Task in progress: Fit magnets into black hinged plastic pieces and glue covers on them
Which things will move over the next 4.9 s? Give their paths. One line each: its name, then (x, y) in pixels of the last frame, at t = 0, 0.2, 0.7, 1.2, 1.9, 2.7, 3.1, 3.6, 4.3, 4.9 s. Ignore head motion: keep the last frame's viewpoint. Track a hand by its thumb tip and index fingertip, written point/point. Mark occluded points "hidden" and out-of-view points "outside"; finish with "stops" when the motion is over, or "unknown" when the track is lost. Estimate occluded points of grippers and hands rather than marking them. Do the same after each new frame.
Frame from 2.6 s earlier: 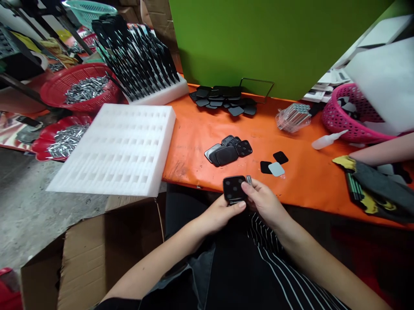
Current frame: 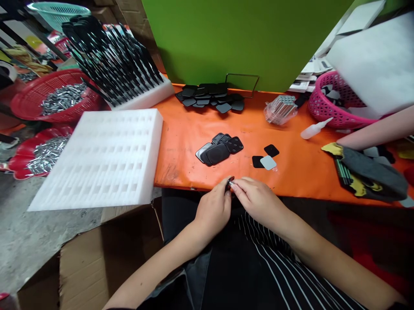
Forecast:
black hinged plastic piece: (230, 185) (230, 186) (226, 188) (236, 199) (232, 199) (227, 193) (225, 194) (182, 153) stops
black hinged plastic piece: (222, 152) (222, 152) (222, 152) (222, 152) (222, 152) (222, 152) (222, 152) (222, 152) (223, 149) (196, 158)
stick of silver magnets: (233, 183) (236, 187) (244, 193) (246, 205) (241, 202) (241, 204) (243, 208) (236, 183) (245, 180) (240, 177)
left hand: (229, 193)/(231, 180) (229, 197)/(230, 180) (229, 190)/(227, 174) (234, 205)/(240, 191) (231, 206)/(239, 193) (227, 196)/(230, 187) (224, 202)/(233, 188) (178, 136)/(179, 129) (223, 154)/(217, 148) (201, 158)/(200, 156)
right hand: (235, 186)/(233, 194) (234, 188)/(234, 196) (242, 181)/(236, 192) (241, 193)/(243, 205) (239, 192)/(242, 205) (237, 194)/(234, 205) (232, 188)/(233, 196) (237, 170)/(230, 181) (244, 173)/(237, 174) (241, 175)/(234, 176)

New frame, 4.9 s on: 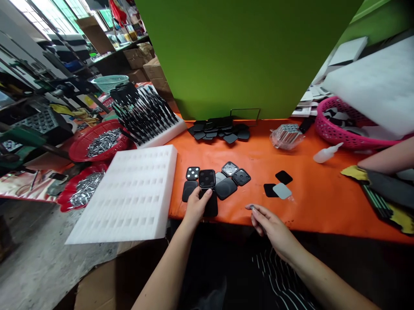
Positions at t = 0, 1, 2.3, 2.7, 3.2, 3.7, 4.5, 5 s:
black hinged plastic piece: (208, 190) (237, 208) (242, 218) (245, 215) (242, 223) (246, 234) (236, 223) (240, 226)
stick of silver magnets: (253, 211) (244, 212) (247, 210) (254, 216) (253, 219) (263, 233) (248, 229) (255, 235)
left hand: (212, 191)/(212, 187) (236, 230)/(245, 215) (245, 232)/(241, 206) (244, 238)/(248, 213) (245, 236)/(248, 217) (239, 246)/(250, 223) (242, 229)/(242, 223) (241, 231)/(245, 219)
right hand: (253, 209)/(246, 209) (236, 218)/(243, 220) (248, 208)/(247, 219) (247, 216)/(251, 226) (253, 214)/(258, 229) (255, 219)/(258, 234) (247, 222)/(250, 238) (249, 222)/(250, 233)

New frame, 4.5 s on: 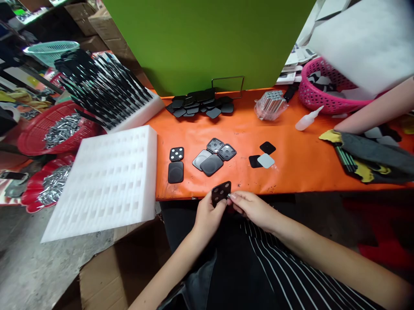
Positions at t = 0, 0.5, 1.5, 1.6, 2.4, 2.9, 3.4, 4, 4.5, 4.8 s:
black hinged plastic piece: (222, 195) (226, 197) (193, 165) stops
black hinged plastic piece: (208, 153) (208, 153) (208, 153) (208, 153) (213, 158) (213, 178) (222, 181) (222, 181) (226, 182) (226, 187)
stick of silver magnets: (232, 199) (239, 203) (209, 168) (212, 169) (232, 171) (223, 177) (226, 185) (223, 188) (227, 191) (227, 183)
left hand: (227, 200)/(228, 194) (226, 201)/(230, 190) (189, 152)/(182, 140) (191, 150)/(187, 138) (222, 158)/(218, 154) (221, 189)/(220, 172) (226, 199)/(232, 185) (225, 199)/(223, 175) (230, 197)/(232, 184) (230, 198)/(225, 180)
right hand: (231, 193)/(235, 206) (233, 192)/(235, 202) (205, 173)/(206, 167) (211, 175)/(210, 169) (229, 172)/(225, 166) (222, 178)/(221, 177) (219, 192)/(226, 190) (226, 189)/(226, 196) (222, 193)/(228, 198) (229, 180)/(226, 190)

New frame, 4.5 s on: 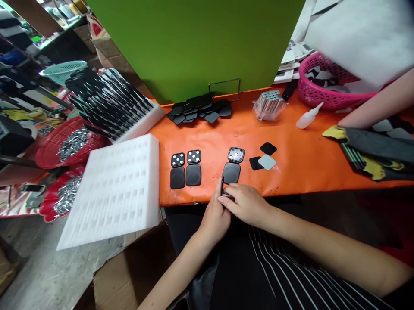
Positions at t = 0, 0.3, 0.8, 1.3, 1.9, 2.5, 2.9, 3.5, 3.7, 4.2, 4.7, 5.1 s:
black hinged plastic piece: (222, 188) (222, 193) (226, 192) (220, 194) (228, 200) (220, 194) (223, 203) (211, 166) stops
black hinged plastic piece: (233, 166) (233, 166) (233, 166) (233, 166) (233, 166) (233, 166) (233, 166) (233, 166) (232, 164) (234, 169) (232, 179) (228, 180)
stick of silver magnets: (226, 195) (226, 187) (231, 191) (230, 187) (238, 197) (232, 201) (236, 207) (248, 182) (253, 181) (246, 168) (235, 179) (232, 186)
left hand: (230, 201)/(231, 188) (230, 202)/(225, 184) (231, 209)/(228, 186) (224, 199)/(227, 193) (224, 210)/(232, 193) (221, 198)/(223, 194) (224, 209)/(228, 199) (211, 155)/(209, 143) (235, 169)/(228, 155) (239, 180)/(241, 167) (236, 195)/(239, 181) (238, 196)/(237, 180)
right hand: (221, 198)/(228, 202) (227, 184)/(225, 194) (227, 191)/(234, 200) (231, 183)/(229, 194) (232, 187)/(238, 201) (228, 194)/(227, 205) (228, 196)/(231, 202) (248, 174)/(244, 182) (252, 171)/(245, 177) (245, 169)/(240, 168) (234, 182)/(236, 183) (230, 189)/(232, 191)

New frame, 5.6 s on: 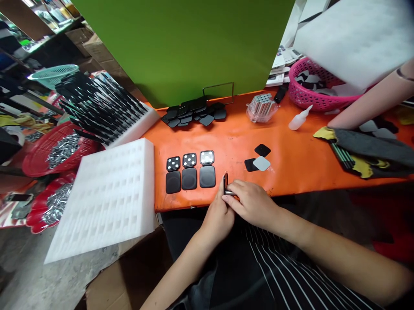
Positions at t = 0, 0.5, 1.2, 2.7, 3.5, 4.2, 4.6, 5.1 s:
black hinged plastic piece: (225, 186) (229, 194) (229, 198) (224, 196) (218, 191) (232, 207) (229, 188) (222, 165)
stick of silver magnets: (230, 193) (231, 182) (231, 186) (234, 188) (240, 192) (246, 206) (259, 183) (277, 185)
left hand: (234, 199)/(235, 186) (236, 209)/(225, 181) (238, 210)/(232, 187) (229, 201)/(229, 188) (221, 191)/(222, 186) (233, 210)/(238, 198) (228, 182)/(226, 170) (217, 163)/(218, 154)
right hand: (226, 196)/(231, 199) (233, 184)/(230, 191) (231, 185)/(235, 195) (232, 185)/(230, 195) (236, 184)/(232, 192) (237, 196)/(242, 203) (255, 178)/(257, 184) (276, 178)/(276, 183)

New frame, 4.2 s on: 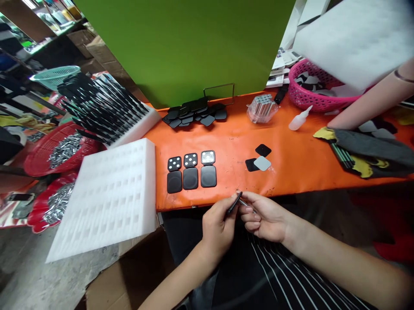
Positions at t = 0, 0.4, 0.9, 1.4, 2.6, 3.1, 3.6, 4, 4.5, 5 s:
black hinged plastic piece: (234, 205) (231, 187) (223, 164) stops
black hinged plastic piece: hidden hidden hidden hidden hidden hidden (194, 117) (200, 167) (231, 190) (233, 193)
stick of silver magnets: (247, 205) (261, 182) (278, 184) (258, 176) (275, 152) (270, 151) (273, 148) hidden hidden hidden
light gray square cover: (262, 164) (262, 164) (262, 164) (262, 164) (262, 164) (262, 164) (262, 164) (259, 160) (262, 154) (270, 157)
left hand: (235, 209)/(240, 197) (229, 181)/(228, 169) (218, 163)/(219, 154) (222, 247)/(228, 233) (243, 181)/(242, 160) (208, 130)/(210, 115) (188, 115)/(189, 110) (198, 161)/(202, 154) (234, 192)/(238, 183) (237, 194)/(239, 184)
right hand: (239, 195)/(243, 201) (256, 177)/(258, 182) (276, 177)/(277, 182) (258, 171)/(256, 177) (277, 151)/(272, 152) (273, 153)/(268, 153) (278, 151)/(272, 150) (256, 169)/(255, 165) (257, 164)/(253, 159) (274, 143)/(269, 150)

